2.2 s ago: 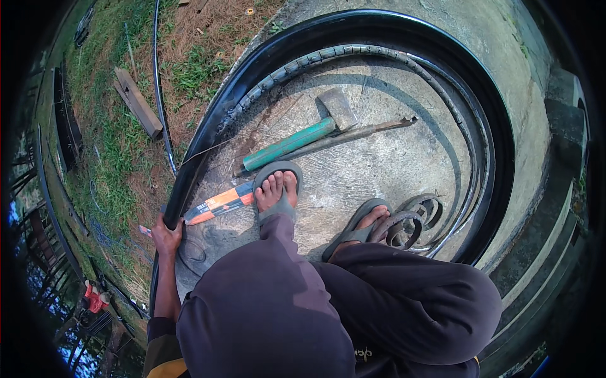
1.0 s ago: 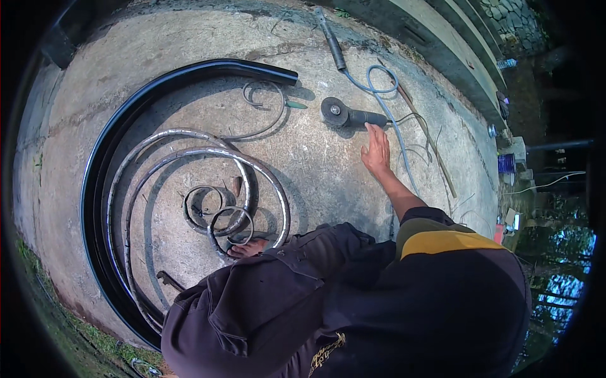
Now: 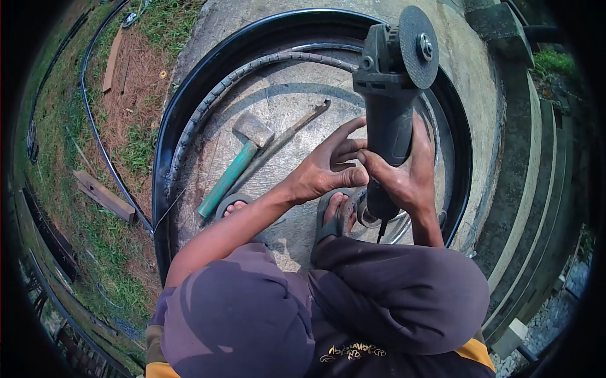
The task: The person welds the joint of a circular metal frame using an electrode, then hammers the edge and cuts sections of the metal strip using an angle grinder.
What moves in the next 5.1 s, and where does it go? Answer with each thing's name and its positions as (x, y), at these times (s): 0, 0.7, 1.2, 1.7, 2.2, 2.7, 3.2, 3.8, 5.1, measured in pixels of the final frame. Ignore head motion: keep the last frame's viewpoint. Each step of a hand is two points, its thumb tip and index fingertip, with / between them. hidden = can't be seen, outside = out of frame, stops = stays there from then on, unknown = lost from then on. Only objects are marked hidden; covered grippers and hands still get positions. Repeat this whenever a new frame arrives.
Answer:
angle grinder: (390, 109) (334, 99) (341, 121) (302, 111) (293, 107) (289, 108) (287, 113) (298, 110) (303, 106)
left hand: (356, 176)/(359, 126) (340, 167)/(338, 155) (346, 190)/(343, 175) (287, 129)/(299, 129) (287, 130)/(290, 127) (288, 131)/(288, 127) (291, 133)/(292, 139) (299, 138)/(299, 132) (306, 138)/(301, 127)
right hand: (361, 156)/(387, 115) (365, 77)/(321, 85) (347, 107)/(329, 105) (291, 123)/(306, 80) (284, 120)/(294, 78) (280, 121)/(294, 76) (280, 124)/(293, 80) (286, 121)/(301, 79) (290, 117)/(308, 77)

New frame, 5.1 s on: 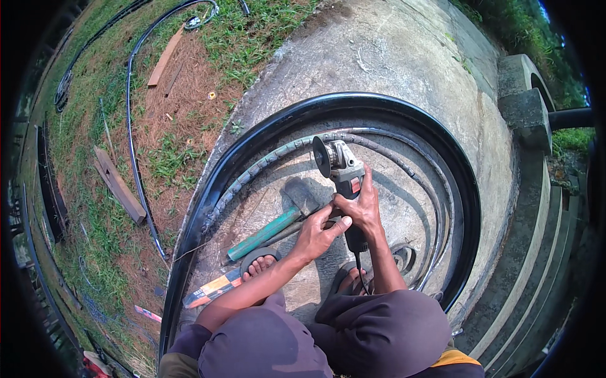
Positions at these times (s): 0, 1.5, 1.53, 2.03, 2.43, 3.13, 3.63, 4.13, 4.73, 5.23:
left hand: (349, 220)/(342, 205) (345, 221)/(341, 214) (345, 221)/(341, 214) (352, 225)/(346, 216) (351, 224)/(343, 210) (350, 226)/(339, 208) (353, 231)/(338, 209) stops

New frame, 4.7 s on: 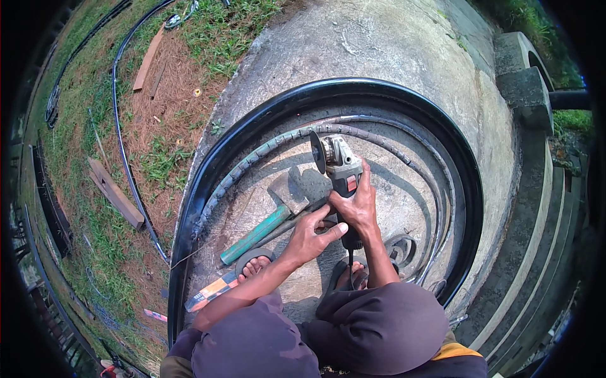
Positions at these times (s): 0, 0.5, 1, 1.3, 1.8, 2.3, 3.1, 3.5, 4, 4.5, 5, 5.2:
left hand: (350, 229)/(332, 204) (346, 226)/(335, 203) (347, 226)/(335, 202) (345, 228)/(325, 203) (344, 226)/(328, 202) (348, 231)/(328, 206) (348, 227)/(333, 201) (348, 227)/(334, 199) (347, 226)/(332, 198) (344, 228)/(327, 199) (341, 228)/(327, 206) (323, 211)/(316, 192)
right hand: (335, 192)/(358, 154) (333, 190)/(357, 153) (332, 188)/(356, 150) (330, 190)/(356, 154) (328, 187)/(353, 152) (337, 192)/(361, 158) (336, 189)/(363, 155) (336, 186)/(364, 152) (334, 187)/(361, 154) (333, 186)/(361, 154) (334, 193)/(362, 160) (337, 196)/(365, 165)

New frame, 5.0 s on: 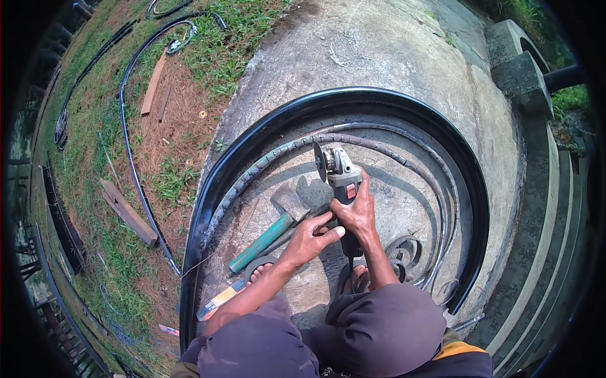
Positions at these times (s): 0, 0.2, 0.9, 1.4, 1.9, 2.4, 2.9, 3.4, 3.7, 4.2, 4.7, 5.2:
left hand: (343, 232)/(330, 212) (324, 216)/(318, 199) (218, 206)/(203, 187) (212, 193)/(202, 180) (209, 194)/(202, 179) stops
right hand: (335, 199)/(361, 166) (339, 202)/(364, 171) (338, 196)/(365, 163) (338, 192)/(366, 159) (338, 194)/(365, 163) (337, 192)/(364, 162) (335, 191)/(365, 162) (341, 203)/(369, 173) (345, 198)/(373, 169) stops

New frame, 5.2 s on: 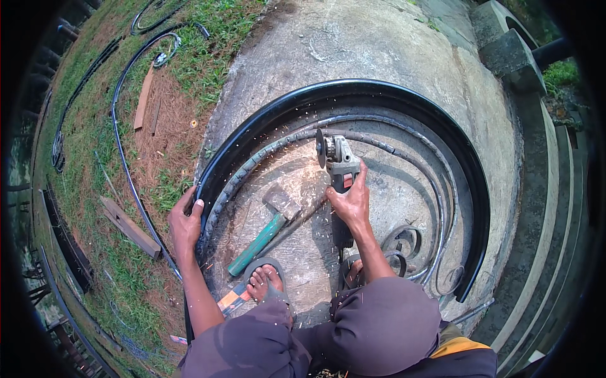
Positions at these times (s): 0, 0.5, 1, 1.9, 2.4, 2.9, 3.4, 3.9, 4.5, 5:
angle grinder: (343, 181) (342, 181) (341, 180) (349, 185) (349, 183) (348, 179) (347, 182) (345, 181) (356, 186) (354, 184)
green-handled hammer: (267, 236) (267, 236) (267, 236) (267, 236) (267, 236) (267, 236) (267, 236) (268, 232) (218, 207) (230, 209)
left hand: (199, 203)/(192, 187) (199, 202)/(192, 188) (200, 202)/(193, 187) (202, 205)/(191, 190) (202, 205)/(191, 191) (231, 220)/(220, 209) (267, 246)/(256, 233) (267, 247)/(255, 236) (230, 221)/(228, 231) (240, 225)/(233, 232)
right hand: (330, 187)/(360, 157) (330, 188)/(360, 158) (329, 187)/(360, 158) (336, 192)/(367, 165) (336, 189)/(366, 162) (336, 185)/(367, 158) (336, 188)/(365, 162) (334, 188)/(363, 161) (343, 192)/(373, 165) (340, 190)/(371, 164)

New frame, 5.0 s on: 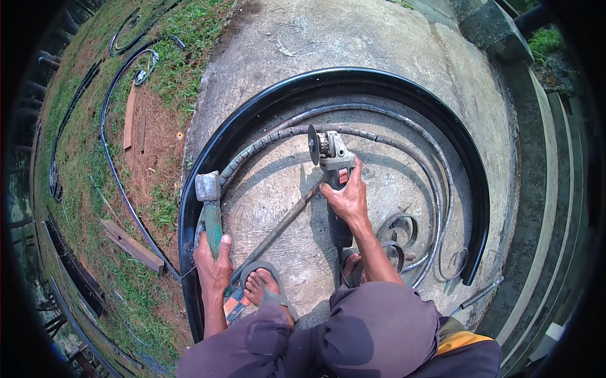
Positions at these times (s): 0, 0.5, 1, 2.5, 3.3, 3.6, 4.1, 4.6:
green-handled hammer: (212, 219) (210, 220) (209, 220) (279, 163) (278, 162) (278, 164) (279, 178) (270, 227)
left hand: (226, 233)/(221, 241) (223, 233)/(223, 240) (223, 232)/(222, 236) (287, 181)/(282, 182) (286, 178)/(280, 182) (286, 180)/(279, 183) (283, 201)/(268, 200) (275, 248)/(262, 247)
right hand: (324, 185)/(354, 154) (323, 186)/(354, 157) (322, 183)/(352, 153) (333, 184)/(362, 155) (328, 182)/(358, 153) (326, 179)/(359, 153) (335, 184)/(367, 155) (335, 190)/(365, 163)

